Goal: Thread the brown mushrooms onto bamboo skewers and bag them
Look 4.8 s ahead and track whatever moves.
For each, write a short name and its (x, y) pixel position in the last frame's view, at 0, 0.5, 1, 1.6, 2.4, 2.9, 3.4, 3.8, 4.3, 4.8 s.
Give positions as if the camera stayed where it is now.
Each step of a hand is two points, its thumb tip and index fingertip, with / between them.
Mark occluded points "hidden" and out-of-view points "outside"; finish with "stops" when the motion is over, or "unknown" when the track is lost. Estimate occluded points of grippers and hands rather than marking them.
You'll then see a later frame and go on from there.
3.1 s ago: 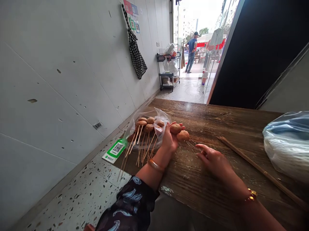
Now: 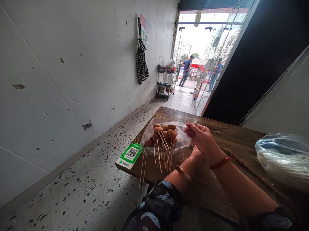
clear plastic bag of mushroom skewers: (165, 135) (167, 138) (167, 139) (190, 150) (192, 151) (201, 158) (196, 150) (205, 171) (206, 173) (205, 177)
right hand: (189, 124)/(186, 127) (182, 137)/(182, 131) (190, 135)/(187, 133) (213, 122)/(208, 126) unknown

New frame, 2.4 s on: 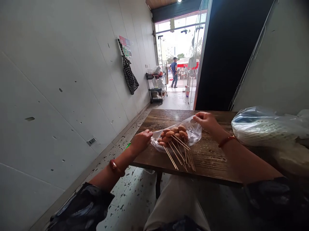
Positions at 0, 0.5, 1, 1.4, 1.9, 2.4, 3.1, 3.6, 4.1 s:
clear plastic bag of mushroom skewers: (176, 137) (177, 138) (174, 134) (180, 144) (183, 146) (183, 150) stops
left hand: (149, 139)/(151, 140) (158, 135)/(159, 135) (160, 119)/(160, 119) (182, 127)/(183, 122) (183, 130)/(181, 133) (188, 138)/(185, 140) (189, 128)/(186, 129) (192, 130)/(189, 128) (180, 131)/(178, 134)

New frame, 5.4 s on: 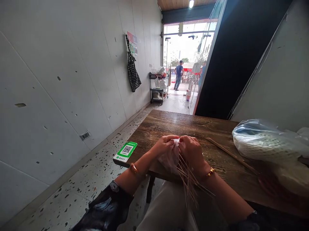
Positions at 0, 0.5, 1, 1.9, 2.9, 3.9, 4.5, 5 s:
left hand: (176, 141)/(180, 140) (176, 142)/(179, 144) (173, 142)/(172, 142) (165, 143)/(165, 144) (183, 146)/(183, 146) (179, 146)/(177, 149) (176, 148)/(180, 147) (177, 147)/(177, 149)
right hand: (181, 142)/(180, 143) (182, 143)/(184, 145) (184, 145)/(188, 149) (176, 138)/(178, 147) (178, 147)/(182, 152) (179, 141)/(183, 152) (179, 149)/(177, 148) (181, 145)/(179, 145)

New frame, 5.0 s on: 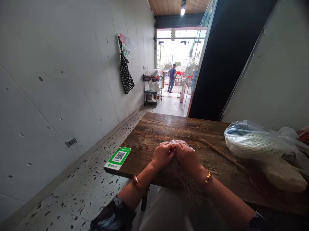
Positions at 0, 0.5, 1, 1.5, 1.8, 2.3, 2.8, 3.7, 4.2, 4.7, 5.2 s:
clear plastic bag of mushroom skewers: (175, 158) (175, 160) (174, 159) (175, 156) (177, 157) (172, 153) (160, 125) (157, 128) stops
left hand: (173, 151)/(173, 153) (174, 149)/(177, 146) (177, 148)/(180, 151) (175, 148)/(175, 152) (176, 149)/(177, 150) (175, 147)/(176, 148) (162, 119)/(162, 116) (140, 159)/(138, 153) (141, 162)/(139, 154) (137, 166)/(139, 154) (128, 160)/(136, 151)
right hand: (177, 149)/(174, 149) (178, 146)/(178, 147) (178, 147)/(181, 149) (182, 152)/(184, 155) (187, 152)/(188, 155) (204, 155)/(202, 155) (202, 153)/(199, 153) (198, 159)/(195, 155) (172, 159)/(170, 154) (165, 156)/(161, 149) (166, 157)/(158, 147)

